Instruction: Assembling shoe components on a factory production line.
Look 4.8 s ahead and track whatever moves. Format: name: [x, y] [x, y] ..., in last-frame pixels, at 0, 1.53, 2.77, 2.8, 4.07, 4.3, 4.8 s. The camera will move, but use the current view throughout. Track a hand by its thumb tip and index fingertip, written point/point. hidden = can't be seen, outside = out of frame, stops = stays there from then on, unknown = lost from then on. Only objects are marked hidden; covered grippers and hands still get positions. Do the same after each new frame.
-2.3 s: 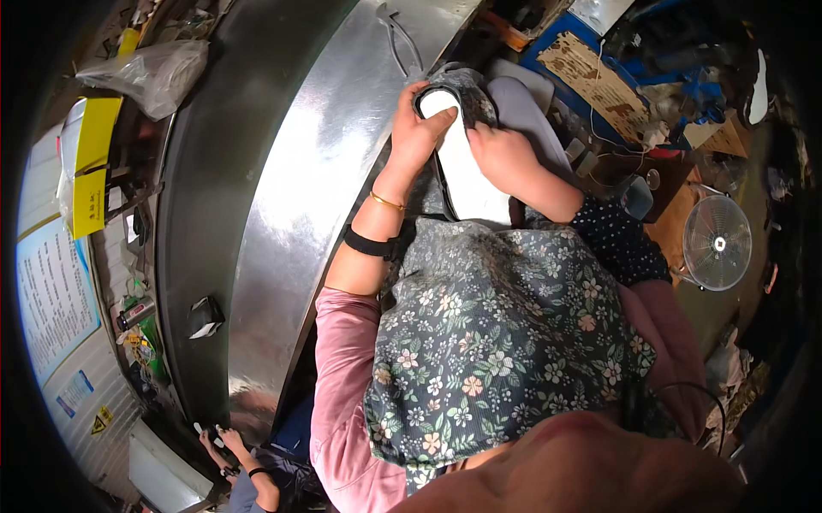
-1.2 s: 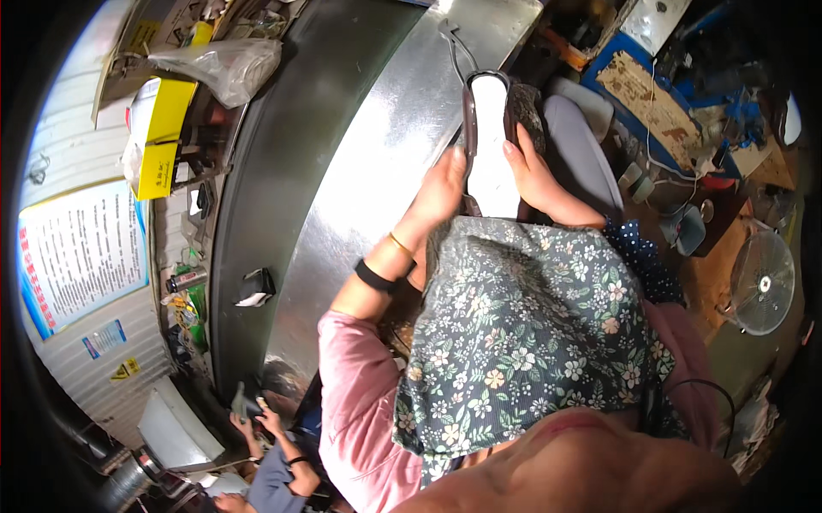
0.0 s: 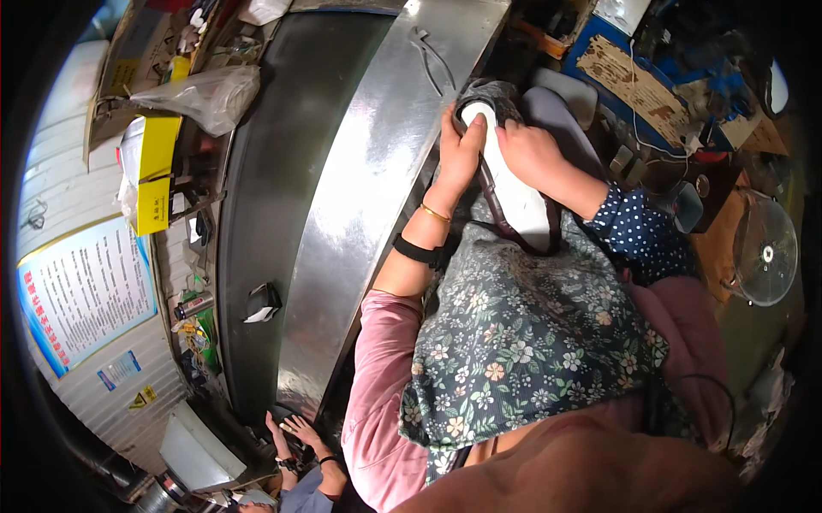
brown loafer on a last: [510, 177] [352, 174] [349, 151] [346, 156] hidden hidden hidden
left hand: [480, 118]/[456, 103] [456, 175]/[454, 160] [377, 176]/[341, 168] [376, 172]/[336, 166] [411, 186]/[407, 172] [434, 184]/[432, 171] [445, 202]/[438, 187]

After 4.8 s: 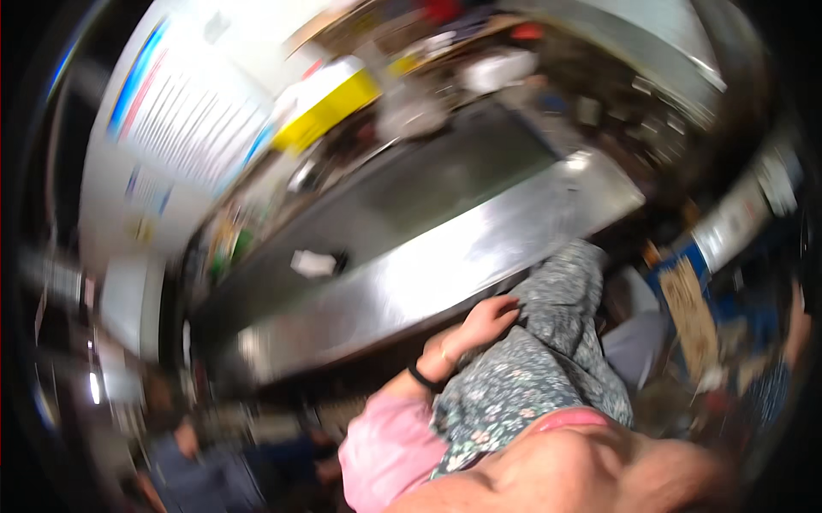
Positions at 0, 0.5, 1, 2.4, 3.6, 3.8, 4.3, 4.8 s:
brown loafer on a last: hidden hidden hidden hidden hidden hidden [559, 269] [622, 214]
left hand: [514, 315]/[514, 302] [429, 309]/[413, 295] [432, 278]/[407, 268] [435, 291]/[409, 284] [576, 311]/[585, 289] [567, 311]/[575, 293] [547, 241]/[560, 241] [474, 272]/[471, 261]
right hand: [784, 218]/[780, 194] [746, 218]/[746, 202] [522, 247]/[517, 226] [535, 267]/[534, 245] unknown

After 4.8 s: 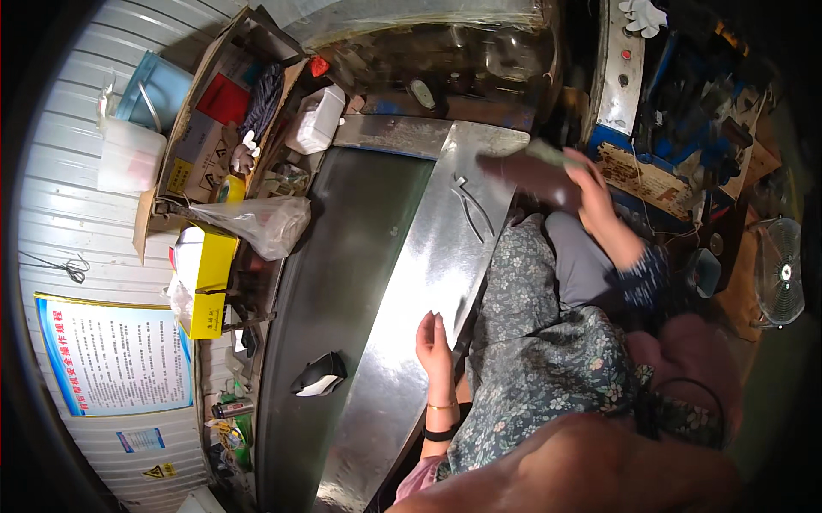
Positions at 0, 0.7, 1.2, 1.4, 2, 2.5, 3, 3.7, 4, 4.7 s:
black loafer on a last: [319, 374] [319, 374] [325, 317] [330, 323] [524, 297] [535, 296] [536, 299] [526, 280] [510, 285] [556, 252]
left hand: [438, 322]/[428, 312] [338, 396]/[328, 416] [336, 323]/[304, 324] [344, 330]/[334, 342] [474, 269]/[478, 259] [514, 272]/[496, 251] [520, 267]/[507, 251] [477, 253]/[494, 239] [490, 260]/[481, 265] [496, 264]/[506, 236]
right hand: [571, 169]/[565, 153] [516, 307]/[506, 296] [523, 295]/[515, 286] [517, 292]/[510, 286] [519, 233]/[512, 224] [552, 280]/[552, 268] [532, 283]/[538, 270] [535, 269]/[533, 248] [515, 281]/[523, 250] [577, 261]/[556, 220]

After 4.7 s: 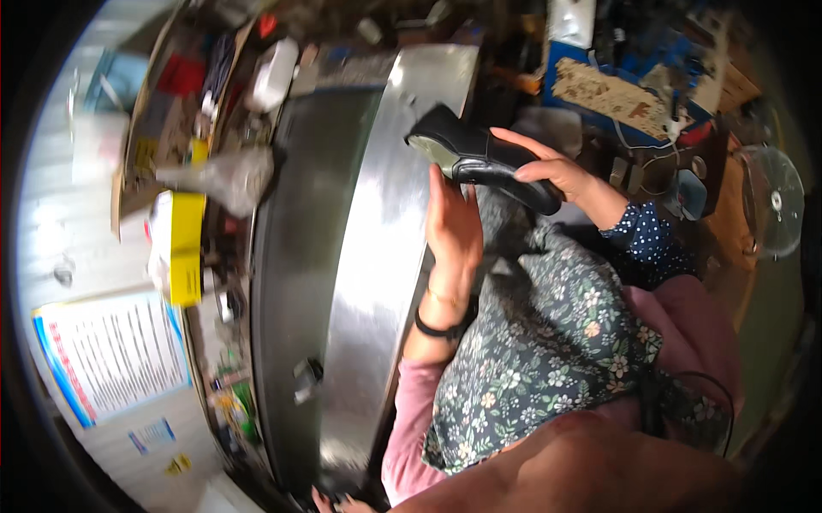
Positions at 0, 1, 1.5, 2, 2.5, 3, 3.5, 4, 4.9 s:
black loafer on a last: [483, 159] [712, 17] outside hidden hidden hidden [685, 13] stops
black loafer on a last: [308, 380] [308, 380] [308, 380] [308, 380] [295, 352] [334, 251] [497, 240] [502, 236] [504, 231]
left hand: [427, 185]/[441, 156] [469, 237]/[472, 226] [446, 246]/[450, 237] [329, 343]/[317, 360] [303, 355]/[281, 372] [358, 274]/[345, 263] [449, 182]/[474, 179] [485, 213]/[447, 181] [477, 188]/[454, 173]
right hand: [520, 172]/[494, 133] [695, 23]/[707, 5] outside outside [617, 182]/[616, 165] [401, 173]/[377, 137] [463, 214]/[458, 201] [470, 201]/[452, 186] [487, 198]/[496, 188]

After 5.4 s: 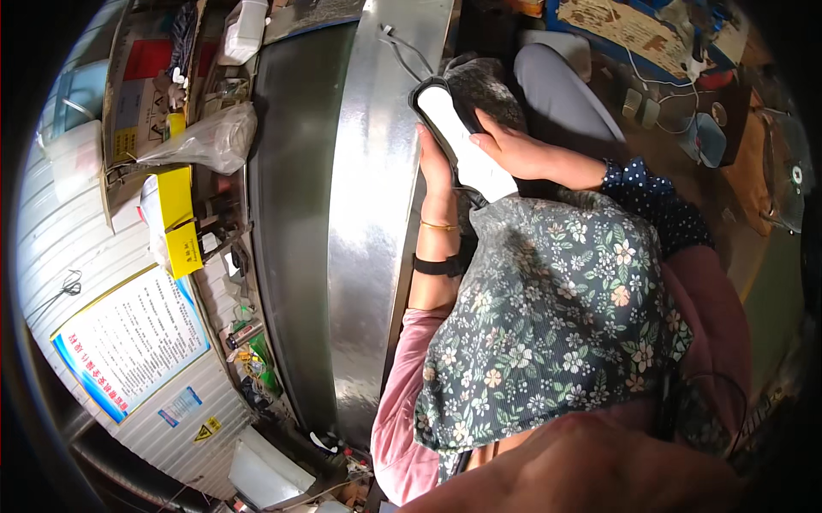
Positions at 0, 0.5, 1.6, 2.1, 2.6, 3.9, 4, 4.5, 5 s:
black loafer on a last: hidden hidden hidden hidden hidden [453, 55] outside outside outside
black loafer on a last: [462, 144] [455, 131] [494, 152] [472, 159] [335, 185] [347, 143] [354, 130] [438, 56] hidden
left hand: [416, 124]/[432, 112] [426, 134]/[433, 137] [470, 89]/[480, 83] [472, 146]/[443, 104] [349, 162]/[294, 150] [397, 161]/[350, 159] [392, 146]/[346, 148] [422, 104]/[418, 79] [456, 167]/[441, 147]
right hand: [473, 138]/[481, 108] [469, 127]/[479, 102] [477, 79]/[456, 84] [503, 112]/[472, 96] unknown

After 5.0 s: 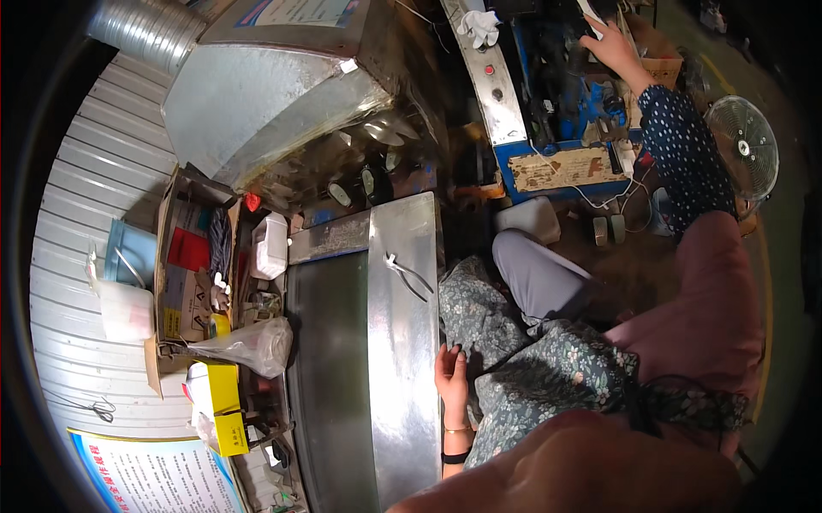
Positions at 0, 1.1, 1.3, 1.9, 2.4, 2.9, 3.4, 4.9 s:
black loafer on a last: [595, 18] outside outside [578, 14] [578, 14] outside outside [407, 334]
left hand: [462, 356]/[447, 344] [465, 361]/[455, 350] [466, 358]/[458, 348] [483, 357]/[470, 346] [540, 365]/[534, 344] [505, 341]/[498, 328] [494, 325]/[496, 315] [379, 320]/[405, 299]
right hand: [582, 38]/[583, 13] [559, 24]/[558, 1] [559, 19]/outside [497, 300]/[491, 297] [545, 270]/[530, 264] [552, 2]/outside [568, 7]/outside [475, 295]/[441, 260]

